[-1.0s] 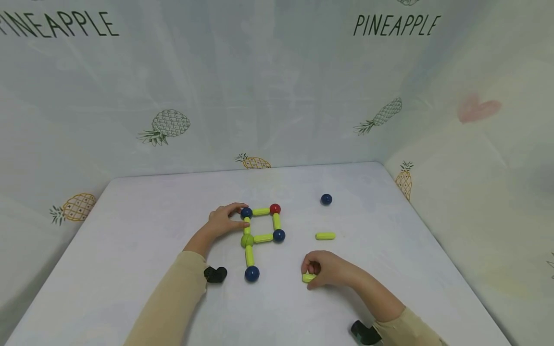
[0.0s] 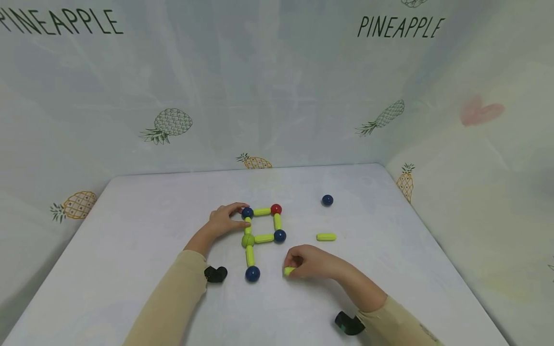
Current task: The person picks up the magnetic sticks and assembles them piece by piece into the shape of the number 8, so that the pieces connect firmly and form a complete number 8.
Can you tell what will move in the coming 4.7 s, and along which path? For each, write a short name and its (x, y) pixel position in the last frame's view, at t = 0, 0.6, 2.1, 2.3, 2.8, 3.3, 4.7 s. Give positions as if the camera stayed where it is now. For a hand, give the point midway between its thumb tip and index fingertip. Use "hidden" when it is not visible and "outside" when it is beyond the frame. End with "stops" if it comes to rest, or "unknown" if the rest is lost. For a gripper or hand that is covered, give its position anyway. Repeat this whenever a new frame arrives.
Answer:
lime green magnetic stick: (293, 272) (284, 270) (270, 273) stops
right hand: (289, 277) (277, 276) (264, 277) (263, 278) (264, 277) (278, 261) (322, 211)

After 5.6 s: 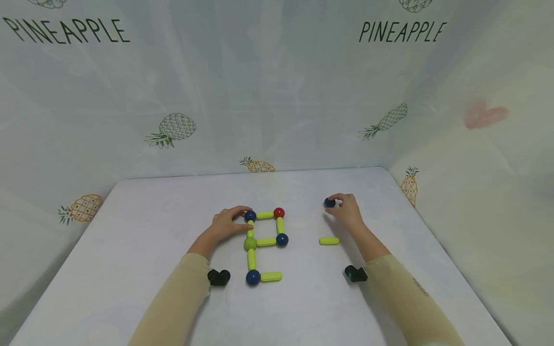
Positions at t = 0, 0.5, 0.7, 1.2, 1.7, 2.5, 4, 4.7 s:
dark blue magnetic ball: (330, 203) (330, 205) (329, 206) (321, 210) (313, 220) (303, 233) (291, 264) (290, 271)
right hand: (331, 206) (327, 208) (328, 208) (318, 212) (310, 223) (299, 236) (285, 270) (283, 281)

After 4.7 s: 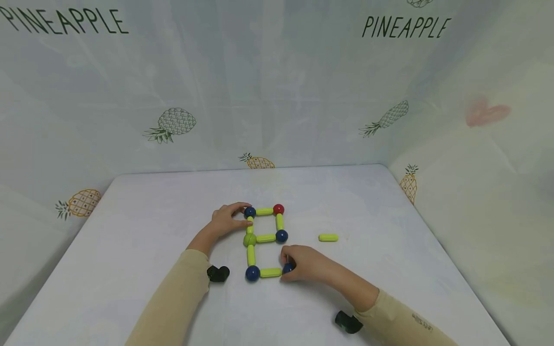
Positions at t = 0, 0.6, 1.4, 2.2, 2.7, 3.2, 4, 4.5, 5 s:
right hand: (283, 277) (280, 279) (278, 280) (290, 271) (306, 256) (320, 245) (325, 243) (325, 243) (319, 239)

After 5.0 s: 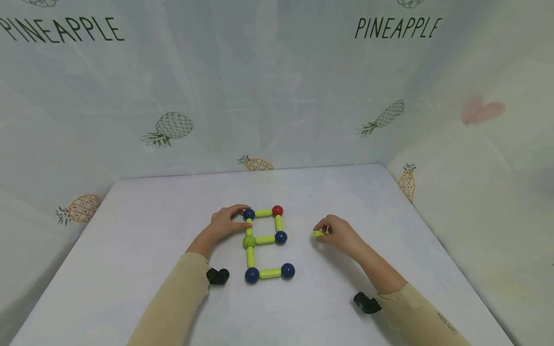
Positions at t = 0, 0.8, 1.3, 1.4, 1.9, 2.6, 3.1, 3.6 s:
lime green magnetic stick: (322, 234) (302, 238) (290, 243) (288, 244) (284, 247) (284, 252) stops
right hand: (318, 239) (296, 241) (284, 245) (283, 245) (280, 244) (281, 249) stops

